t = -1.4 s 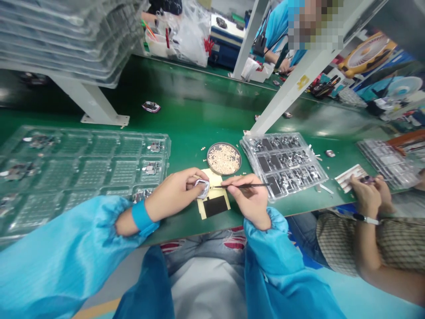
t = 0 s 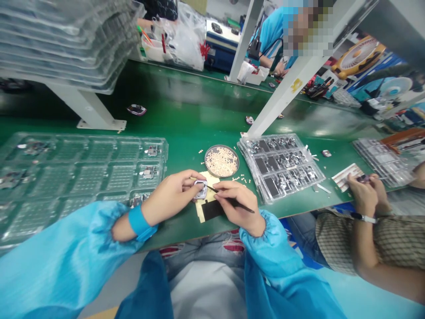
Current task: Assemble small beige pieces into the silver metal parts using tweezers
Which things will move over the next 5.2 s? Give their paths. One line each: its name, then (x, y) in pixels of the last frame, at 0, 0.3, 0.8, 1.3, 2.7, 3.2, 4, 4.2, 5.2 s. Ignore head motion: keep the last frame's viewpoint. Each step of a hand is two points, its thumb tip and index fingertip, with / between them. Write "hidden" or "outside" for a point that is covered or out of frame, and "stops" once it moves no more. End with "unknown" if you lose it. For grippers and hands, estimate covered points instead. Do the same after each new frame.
black tweezers: (231, 200) (233, 200) (235, 203) (239, 194) (238, 192) (324, 187) (289, 186) (252, 192) (227, 189)
small silver-pink metal housing: (200, 189) (201, 186) (206, 193) (207, 195) (203, 187) (196, 186) (202, 196) (202, 199) (208, 193)
small circuit board with screen: hidden hidden hidden hidden hidden hidden (280, 186) (240, 188) (209, 191)
left hand: (207, 185)/(206, 182) (207, 180)/(208, 177) (212, 191)/(214, 184) (213, 193)/(217, 185) (207, 182)/(210, 176) (212, 190)/(204, 174) (213, 197)/(209, 187) (215, 194)/(211, 193) (210, 200)/(213, 183)
right hand: (219, 199)/(217, 197) (223, 198)/(221, 197) (219, 200)/(223, 200) (222, 197)/(227, 193) (224, 195)/(229, 193) (307, 180)/(298, 189) (272, 186)/(277, 185) (239, 197)/(237, 186) (214, 194)/(228, 191)

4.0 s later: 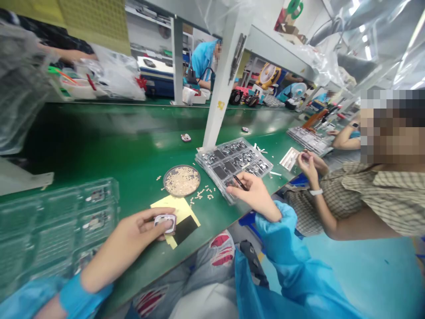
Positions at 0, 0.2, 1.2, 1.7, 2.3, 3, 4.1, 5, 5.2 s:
black tweezers: (240, 183) (209, 201) (188, 206) (188, 202) (184, 202) (187, 203) (194, 180) (208, 201) (211, 199)
small silver-pink metal housing: (165, 223) (161, 227) (161, 219) (161, 215) (161, 215) (165, 216) (158, 215) (118, 165) (111, 155)
small silver-pink metal housing: (186, 137) (186, 137) (186, 137) (186, 137) (186, 137) (186, 137) (186, 137) (169, 148) (166, 150)
small circuit board with screen: (234, 186) (193, 202) (162, 216) (162, 213) (162, 214) hidden (160, 215) hidden hidden
left hand: (175, 219)/(174, 211) (176, 216)/(175, 216) (174, 223)/(176, 206) (173, 221)/(174, 201) (171, 218)/(178, 203) (170, 220)/(175, 209) (162, 216)/(164, 208) unknown
right hand: (227, 189)/(232, 187) (198, 209)/(196, 200) (176, 216)/(190, 208) (172, 218)/(178, 205) (165, 220)/(171, 210) (165, 217)/(177, 218) (190, 183)/(187, 182) (203, 200)/(202, 204) (205, 205)/(202, 209)

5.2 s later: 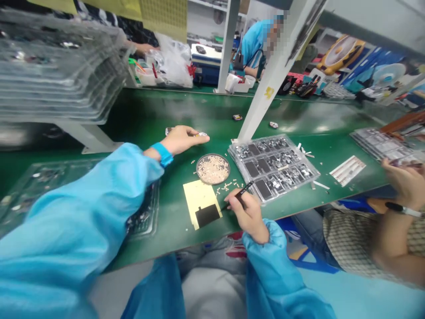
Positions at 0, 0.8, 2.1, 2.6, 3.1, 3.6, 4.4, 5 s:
black tweezers: (238, 194) (216, 195) (227, 197) (226, 198) (230, 196) (227, 196) (285, 158) (291, 157)
small silver-pink metal housing: (203, 136) (187, 193) (188, 199) (188, 199) (189, 196) (188, 195) (198, 204) (199, 201)
left hand: (207, 137)/(203, 135) (200, 203)/(200, 186) (201, 197)/(200, 193) (201, 197)/(200, 193) (201, 193)/(203, 189) (201, 191)/(203, 190) (202, 198)/(200, 193) (200, 193)/(204, 189)
right hand: (231, 198)/(227, 201) (209, 200)/(210, 199) (214, 198)/(213, 197) (214, 198)/(211, 198) (218, 200)/(216, 195) (215, 199)/(214, 195) (274, 164)/(283, 165) (275, 161)/(280, 157)

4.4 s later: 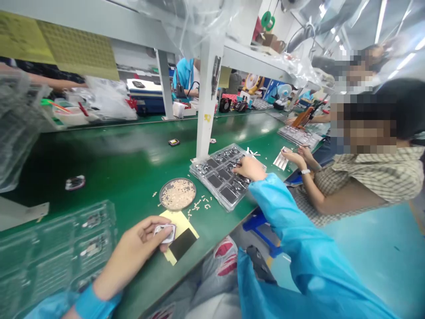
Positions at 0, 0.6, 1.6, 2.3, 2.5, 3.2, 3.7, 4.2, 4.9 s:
black tweezers: (239, 164) (242, 162) (197, 215) (199, 210) (193, 211) (192, 211) (192, 213) (190, 211) (188, 214)
small silver-pink metal housing: (165, 233) (172, 228) (181, 229) (178, 227) (179, 227) (179, 227) (178, 228) stops
small circuit board with screen: (234, 167) (235, 167) (178, 225) (176, 225) (177, 226) (177, 226) (176, 227) hidden hidden
left hand: (173, 227)/(171, 224) (168, 224)/(173, 218) (177, 239)/(177, 216) (175, 232)/(175, 215) (175, 233)/(175, 215) (174, 232)/(175, 217) (174, 232)/(175, 218) (173, 232)/(177, 224) (173, 232)/(178, 222)
right hand: (233, 171)/(240, 169) (232, 168)/(235, 164) (182, 229)/(188, 236) (176, 228)/(188, 221) (174, 235)/(182, 216) (175, 234)/(180, 217) (175, 230)/(180, 217) (169, 230)/(179, 226) (176, 230)/(177, 224)

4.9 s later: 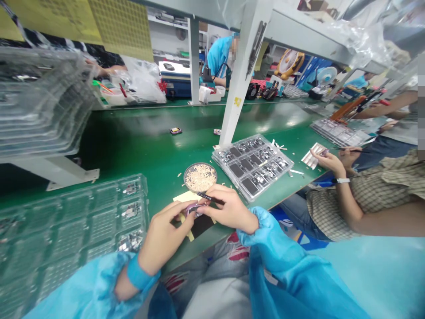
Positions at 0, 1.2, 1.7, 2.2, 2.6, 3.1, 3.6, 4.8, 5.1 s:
black tweezers: (211, 198) (213, 177) (230, 185) (221, 191) (224, 184) (229, 193) (224, 199) (209, 197) (222, 194)
small silver-pink metal housing: (195, 209) (193, 208) (153, 150) (132, 151) stops
small silver-pink metal housing: (217, 132) (217, 132) (217, 132) (214, 129) (202, 136) (199, 206) (193, 210) (179, 214) (182, 213)
small circuit board with screen: hidden (194, 208) (153, 149) (131, 150) stops
left hand: (195, 211)/(199, 203) (192, 209)/(193, 200) (154, 144)/(148, 145) (212, 136)/(210, 126) (197, 146)/(196, 138) (199, 206)/(203, 195) (196, 206)/(203, 199) (185, 208)/(192, 210) (191, 206)/(195, 202)
right hand: (199, 210)/(199, 205) (210, 179)/(209, 178) (223, 186)/(218, 195) (213, 195)/(230, 203) (217, 191)/(223, 201) (220, 198)/(219, 195) (210, 207)/(210, 203) (196, 210)/(198, 207) (214, 197)/(218, 197)

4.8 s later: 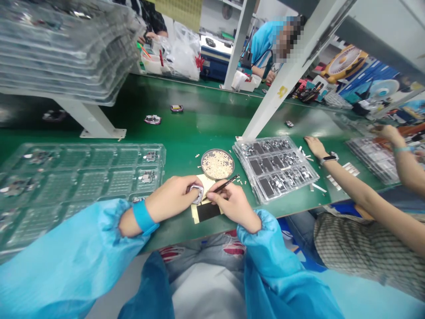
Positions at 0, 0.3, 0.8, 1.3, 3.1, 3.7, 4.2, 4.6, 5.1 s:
black tweezers: (223, 185) (239, 186) (234, 193) (233, 194) (295, 152) (250, 160) (225, 161) (229, 157) (247, 147)
small silver-pink metal housing: (196, 193) (199, 193) (205, 195) (205, 196) (235, 201) hidden hidden hidden (237, 151)
small circuit board with screen: hidden hidden hidden hidden (285, 153) (268, 154) (244, 156) (217, 158) (231, 147)
left hand: (197, 189)/(202, 193) (204, 189)/(208, 186) (206, 195)/(212, 190) (206, 196)/(212, 190) (213, 188)/(208, 177) unknown
right hand: (208, 195)/(210, 192) (231, 187)/(234, 188) (220, 194)/(219, 192) (219, 195)/(218, 193) (286, 160)/(288, 154) (250, 162)/(248, 154) (219, 166)/(216, 152) (221, 166)/(219, 164) (236, 147)/(234, 154)

